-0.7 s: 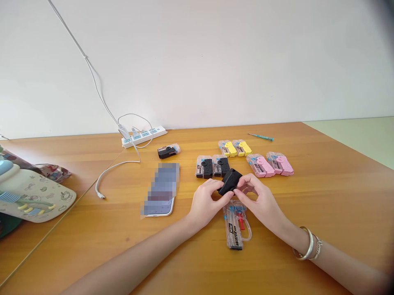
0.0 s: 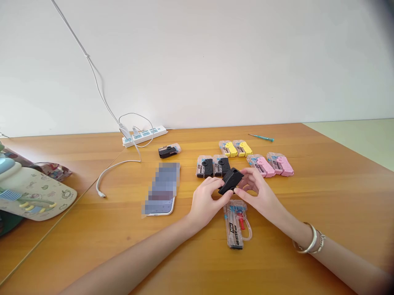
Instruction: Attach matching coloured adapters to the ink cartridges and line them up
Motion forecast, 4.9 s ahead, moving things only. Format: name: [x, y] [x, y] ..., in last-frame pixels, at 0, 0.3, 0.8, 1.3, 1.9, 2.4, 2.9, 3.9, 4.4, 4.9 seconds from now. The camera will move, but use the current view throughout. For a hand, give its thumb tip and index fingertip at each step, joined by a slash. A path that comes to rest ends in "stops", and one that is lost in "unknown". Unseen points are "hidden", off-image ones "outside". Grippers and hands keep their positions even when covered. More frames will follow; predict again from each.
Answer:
black plastic adapter: [231, 181] [237, 180] [249, 168] [240, 176] [234, 191] [235, 199] [236, 201] [236, 201] [239, 202] [248, 192]
clear plastic cartridge: [236, 224] [236, 224] [236, 224] [221, 187] [216, 188] [220, 195] [221, 196] [220, 198] [221, 203] [233, 192]
left hand: [230, 190]/[227, 196] [230, 191]/[231, 188] [246, 223]/[245, 205] [227, 183]/[217, 174] [220, 179]/[218, 174] [223, 183]/[222, 180] [223, 185]/[223, 182] [223, 184]/[223, 185] [226, 188]/[226, 187] [231, 198]/[237, 201]
right hand: [235, 188]/[239, 175] [237, 185]/[237, 177] [249, 169]/[247, 169] [241, 182]/[240, 174] [233, 198]/[226, 191] [233, 204]/[222, 193] [233, 206]/[222, 196] [232, 205]/[223, 197] [233, 208]/[225, 201] [250, 193]/[239, 186]

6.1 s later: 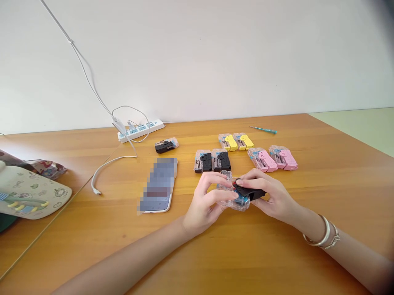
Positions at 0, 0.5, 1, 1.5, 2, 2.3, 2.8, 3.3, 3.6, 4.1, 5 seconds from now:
black plastic adapter: [249, 191] [250, 191] [246, 182] [242, 183] [247, 179] [248, 174] [250, 173] [246, 174] [245, 173] [243, 163] [244, 160]
clear plastic cartridge: [231, 193] [231, 193] [227, 181] [223, 175] [230, 174] [234, 175] [236, 173] [234, 173] [233, 174] [233, 162] [235, 159]
black plastic adapter: [225, 161] [225, 161] [225, 161] [225, 161] [223, 158] [221, 162] [221, 177] [225, 186] [224, 184] [225, 183] [237, 187]
clear plastic cartridge: [216, 160] [216, 160] [216, 160] [216, 160] [216, 155] [212, 159] [215, 182] [218, 191] [216, 190] [218, 190] [224, 203]
clear cartridge with black adapter: [203, 161] [203, 161] [203, 161] [203, 161] [203, 158] [197, 160] [184, 168] stops
left hand: [230, 196]/[237, 200] [231, 194]/[234, 189] [226, 181]/[227, 177] [223, 178]/[223, 176] [224, 187]/[226, 169] [222, 186]/[225, 175] [225, 190]/[225, 171] [228, 193]/[229, 178] [228, 194]/[226, 173] [228, 195]/[229, 170] [236, 207]/[241, 187]
right hand: [247, 193]/[236, 185] [241, 195]/[233, 182] [239, 186]/[235, 176] [236, 192]/[232, 170] [240, 183]/[237, 168] [244, 178]/[246, 170] [243, 175]/[248, 169] [244, 174]/[245, 172] [247, 174]/[247, 179] [244, 174]/[236, 165] [237, 194]/[232, 169]

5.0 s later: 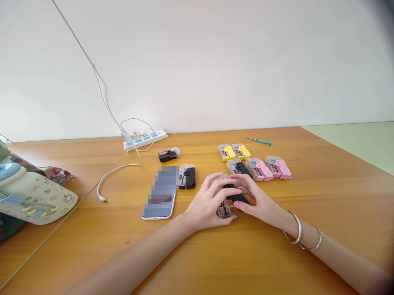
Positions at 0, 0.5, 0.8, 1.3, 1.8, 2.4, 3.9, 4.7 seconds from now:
black plastic adapter: [236, 194] [239, 188] [245, 187] [241, 194] [241, 184] [254, 180] [232, 196] [224, 197]
clear plastic cartridge: [225, 209] [226, 213] [228, 213] [228, 213] [232, 203] [237, 210] hidden [219, 236]
left hand: [236, 213]/[240, 194] [239, 226]/[244, 203] [247, 240]/[247, 198] [225, 191]/[231, 187] [224, 186]/[225, 181] [228, 194]/[228, 185] [223, 198]/[221, 208] [223, 200]/[215, 212]
right hand: [236, 201]/[232, 178] [241, 197]/[234, 180] [243, 191]/[238, 186] [243, 195]/[239, 189] [244, 188]/[239, 183] [252, 183]/[249, 175] [245, 194]/[247, 192] [235, 202]/[235, 206]

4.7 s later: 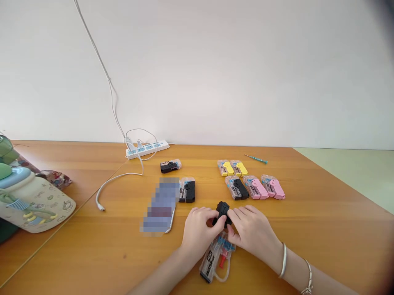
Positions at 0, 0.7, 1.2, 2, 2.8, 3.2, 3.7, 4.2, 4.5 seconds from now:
black plastic adapter: [223, 214] [218, 202] [220, 203] [222, 204] [230, 204] [228, 202] [226, 206] [227, 218] [219, 218]
left hand: [222, 216]/[213, 229] [216, 205]/[218, 216] [220, 209]/[220, 221] [219, 214]/[218, 219] [214, 206]/[221, 205] [179, 207]/[182, 197] [215, 208]/[217, 201] [228, 212]/[222, 207] [224, 214]/[220, 204]
right hand: [233, 219]/[233, 224] [235, 205]/[227, 203] [229, 213]/[227, 212] [228, 213]/[228, 217] [238, 207]/[234, 209] [236, 206]/[234, 207] [235, 208]/[231, 210] [234, 211]/[233, 218] [233, 214]/[228, 210]

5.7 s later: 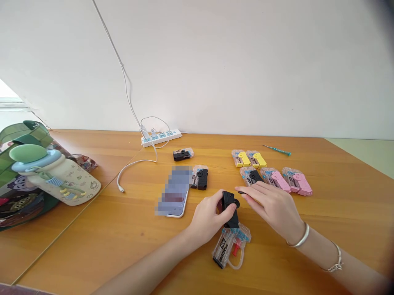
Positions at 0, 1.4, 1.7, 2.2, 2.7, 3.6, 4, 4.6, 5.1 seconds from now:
black plastic adapter: [230, 209] [236, 211] [240, 209] [258, 192] [257, 198] [247, 203] [248, 206] [244, 218] [243, 218]
clear plastic cartridge: [230, 245] [230, 245] [230, 245] [231, 241] [232, 222] [222, 204] [226, 212] stops
left hand: [234, 205]/[228, 210] [240, 215]/[239, 212] [243, 217]/[242, 210] [245, 248]/[247, 217] [242, 222]/[239, 204] [227, 191]/[222, 190] [231, 198]/[225, 195] [231, 203]/[227, 197] [231, 206]/[228, 200]
right hand: [245, 195]/[239, 194] [244, 209]/[241, 203] [245, 208]/[240, 197] [261, 185]/[251, 182] [257, 187]/[247, 190] [248, 199]/[236, 188] [238, 215]/[236, 199] [240, 227]/[231, 206] [240, 226]/[232, 208]

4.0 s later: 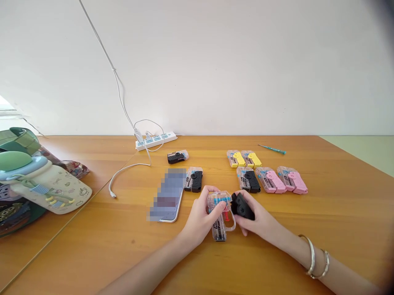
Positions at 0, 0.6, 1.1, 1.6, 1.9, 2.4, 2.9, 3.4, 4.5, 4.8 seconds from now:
black plastic adapter: [243, 207] [239, 221] [238, 220] [236, 222] [237, 221] [238, 221] [233, 224] [234, 218] [234, 183] [235, 178]
clear plastic cartridge: [220, 215] [220, 215] [221, 218] [222, 220] [221, 220] [220, 220] [222, 221] [224, 217] [226, 185] [225, 178]
clear cartridge with black adapter: [193, 179] [193, 179] [193, 179] [193, 179] [193, 179] [193, 179] [193, 179] [193, 179] [206, 199] [205, 202]
left hand: [224, 200]/[219, 197] [224, 205]/[222, 199] [225, 208]/[222, 202] [224, 207]/[222, 205] [224, 205]/[223, 205] [222, 203]/[223, 201] [219, 199]/[221, 195] [219, 197]/[223, 192] [218, 218]/[214, 184] [210, 224]/[217, 187]
right hand: [233, 217]/[230, 201] [236, 229]/[226, 208] [235, 229]/[227, 210] [235, 229]/[228, 214] [237, 229]/[228, 215] [235, 231]/[224, 211] [230, 217]/[227, 197] [231, 230]/[222, 199] [235, 207]/[226, 192] [233, 208]/[225, 188]

